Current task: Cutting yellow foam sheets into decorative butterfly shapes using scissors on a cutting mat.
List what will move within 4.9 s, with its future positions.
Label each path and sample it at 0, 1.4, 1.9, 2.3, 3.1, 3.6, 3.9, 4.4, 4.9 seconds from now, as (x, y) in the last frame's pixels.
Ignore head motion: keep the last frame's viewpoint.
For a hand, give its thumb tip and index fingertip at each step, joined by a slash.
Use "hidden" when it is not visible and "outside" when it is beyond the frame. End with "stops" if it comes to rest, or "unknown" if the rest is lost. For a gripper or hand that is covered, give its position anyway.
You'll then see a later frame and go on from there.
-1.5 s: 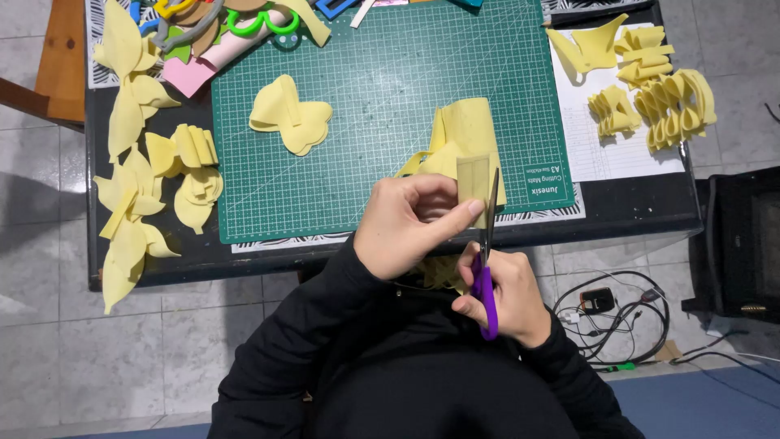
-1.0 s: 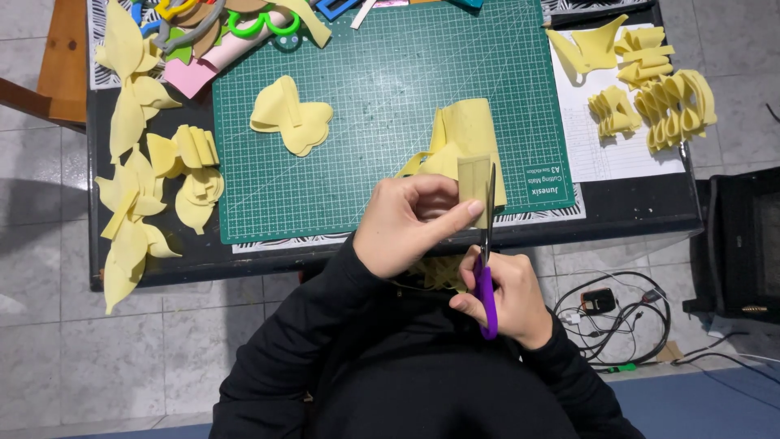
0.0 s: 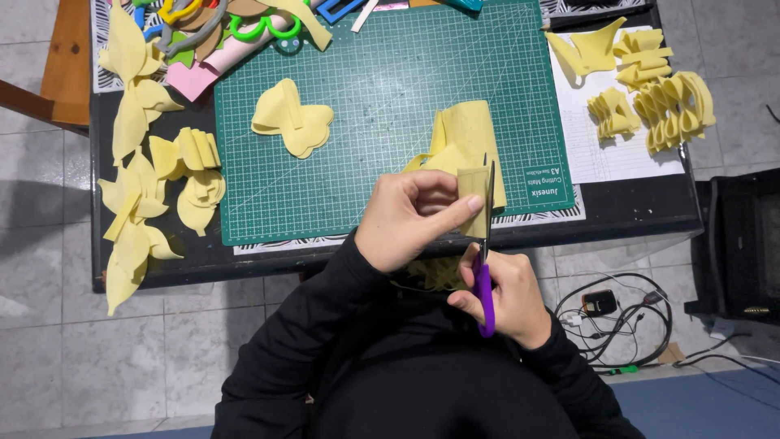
purple-handled scissors: (484, 256) (489, 255) (488, 254) (492, 257) (534, 218) (497, 241) (476, 261) stops
yellow foam strip: (472, 200) (478, 218) (479, 228) (479, 239) (483, 217) (461, 184) (467, 181) stops
left hand: (473, 205)/(470, 199) (482, 207)/(479, 197) (483, 213)/(480, 205) (484, 228)/(482, 219) (471, 238)/(472, 224) (454, 205)/(453, 204) (455, 200)/(455, 199) (458, 201)/(457, 200) (460, 206)/(459, 202)
right hand: (444, 301)/(471, 288) (448, 300)/(471, 282) (449, 301)/(472, 281) (451, 306)/(478, 297) (482, 240)/(484, 238) (466, 289)/(467, 276) (446, 316)/(459, 288) (443, 307)/(461, 283) (442, 308)/(465, 288)

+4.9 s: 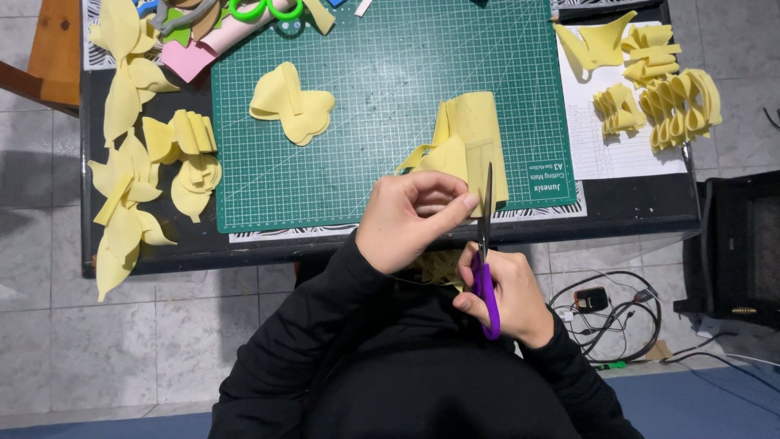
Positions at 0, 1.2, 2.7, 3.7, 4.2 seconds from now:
yellow foam strip: (478, 180) (486, 194) (486, 207) (488, 222) (487, 226)

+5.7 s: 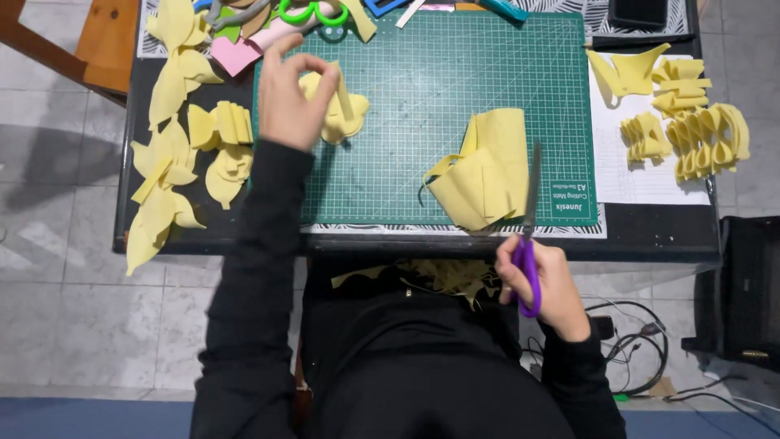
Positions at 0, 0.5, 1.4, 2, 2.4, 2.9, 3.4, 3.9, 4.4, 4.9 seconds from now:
purple-handled scissors: (528, 234) (564, 238) (576, 233) (558, 212) (558, 215) (551, 209) (543, 209) (544, 209) (525, 229) (509, 251)
yellow foam strip: (342, 93) (325, 98) stops
yellow foam strip: hidden hidden (540, 183) (510, 191) (509, 195) (503, 192) (495, 191) (495, 193) (464, 225) (459, 242)
left hand: (335, 72)/(322, 82) (476, 169)/(490, 157) (520, 199)/(511, 185) (501, 218)/(496, 209) (499, 230)/(494, 221) (488, 228)/(486, 220) (482, 228)/(481, 222) (481, 229)/(480, 221) (452, 248)/(449, 241) (445, 267)/(443, 261)
right hand: (492, 267)/(499, 269) (516, 274)/(526, 266) (519, 255)/(526, 244) (503, 229)/(508, 224) (505, 230)/(506, 226) (498, 228)/(501, 223) (494, 230)/(495, 222) (493, 230)/(494, 222) (483, 254)/(484, 242) (471, 277)/(472, 269)

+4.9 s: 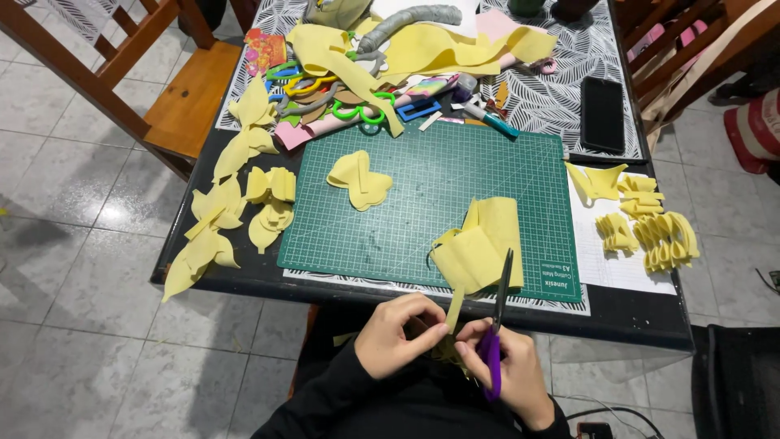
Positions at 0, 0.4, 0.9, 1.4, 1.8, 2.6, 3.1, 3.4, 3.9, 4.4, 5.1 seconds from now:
purple-handled scissors: (496, 327) (507, 326) (506, 310) (514, 305) (514, 301) (481, 318) (486, 318) stops
yellow foam strip: (455, 310) (470, 312) (467, 297) (474, 288) (474, 241) (487, 249) (491, 252) (492, 253) (492, 254) (489, 257) (492, 262)
left hand: (442, 331)/(440, 326) (458, 335)/(456, 329) (456, 320)/(455, 314) (461, 313)/(463, 306) (470, 264)/(468, 261) (483, 274)/(480, 270) (487, 279)/(482, 273) stops
right hand: (463, 348)/(463, 342) (467, 345)/(469, 340) (468, 329)/(470, 323) (472, 321)/(477, 312) (469, 332)/(481, 314) (450, 351)/(461, 337) (451, 354)/(463, 338) (452, 356)/(465, 342) (452, 357)/(469, 350) stops

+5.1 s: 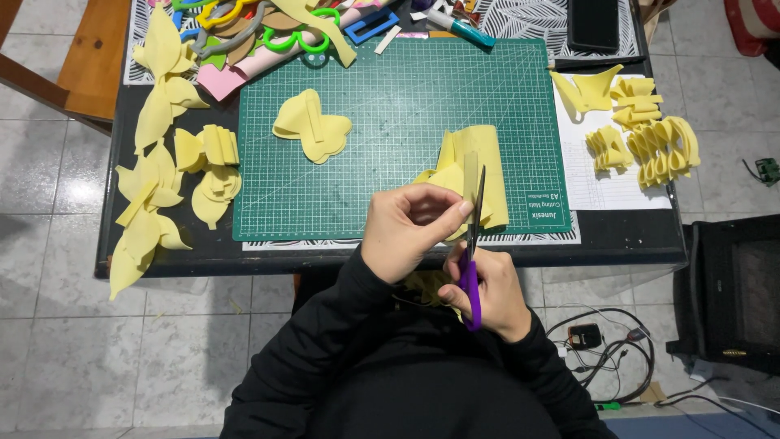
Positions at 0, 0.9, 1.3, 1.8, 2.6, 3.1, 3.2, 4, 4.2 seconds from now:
yellow foam strip: (470, 185) (474, 192) (474, 198) (474, 199) (475, 209) (476, 212) stops
right hand: (434, 295)/(456, 283) (436, 297)/(456, 284) (437, 300)/(455, 276) (438, 292)/(459, 282) (439, 292)/(459, 277) (445, 311)/(456, 276) (445, 307)/(456, 275) (441, 296)/(462, 283) (440, 294)/(463, 285)

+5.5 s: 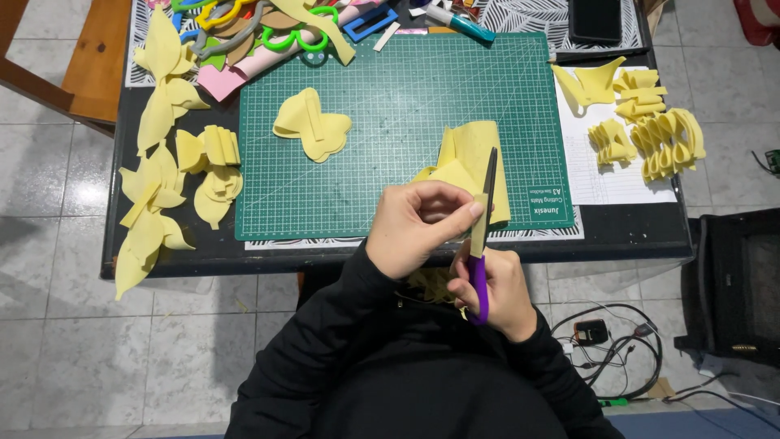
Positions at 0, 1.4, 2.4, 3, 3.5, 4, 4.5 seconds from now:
purple-handled scissors: (480, 249) (555, 245) (518, 233) (527, 232) (537, 233) stops
yellow foam strip: (479, 224) (406, 77) (404, 72) (370, 86) (286, 99) (284, 111) (282, 112)
left hand: (475, 210)/(474, 205) (405, 71)/(393, 73) (407, 77)/(377, 60) (363, 94)/(364, 32) (297, 105)/(266, 61) (275, 93)/(266, 94) (284, 105)/(278, 103)
right hand: (444, 286)/(467, 287) (519, 276)/(527, 246) (487, 261)/(495, 249) (491, 259)/(502, 245) (500, 260)/(511, 246) stops

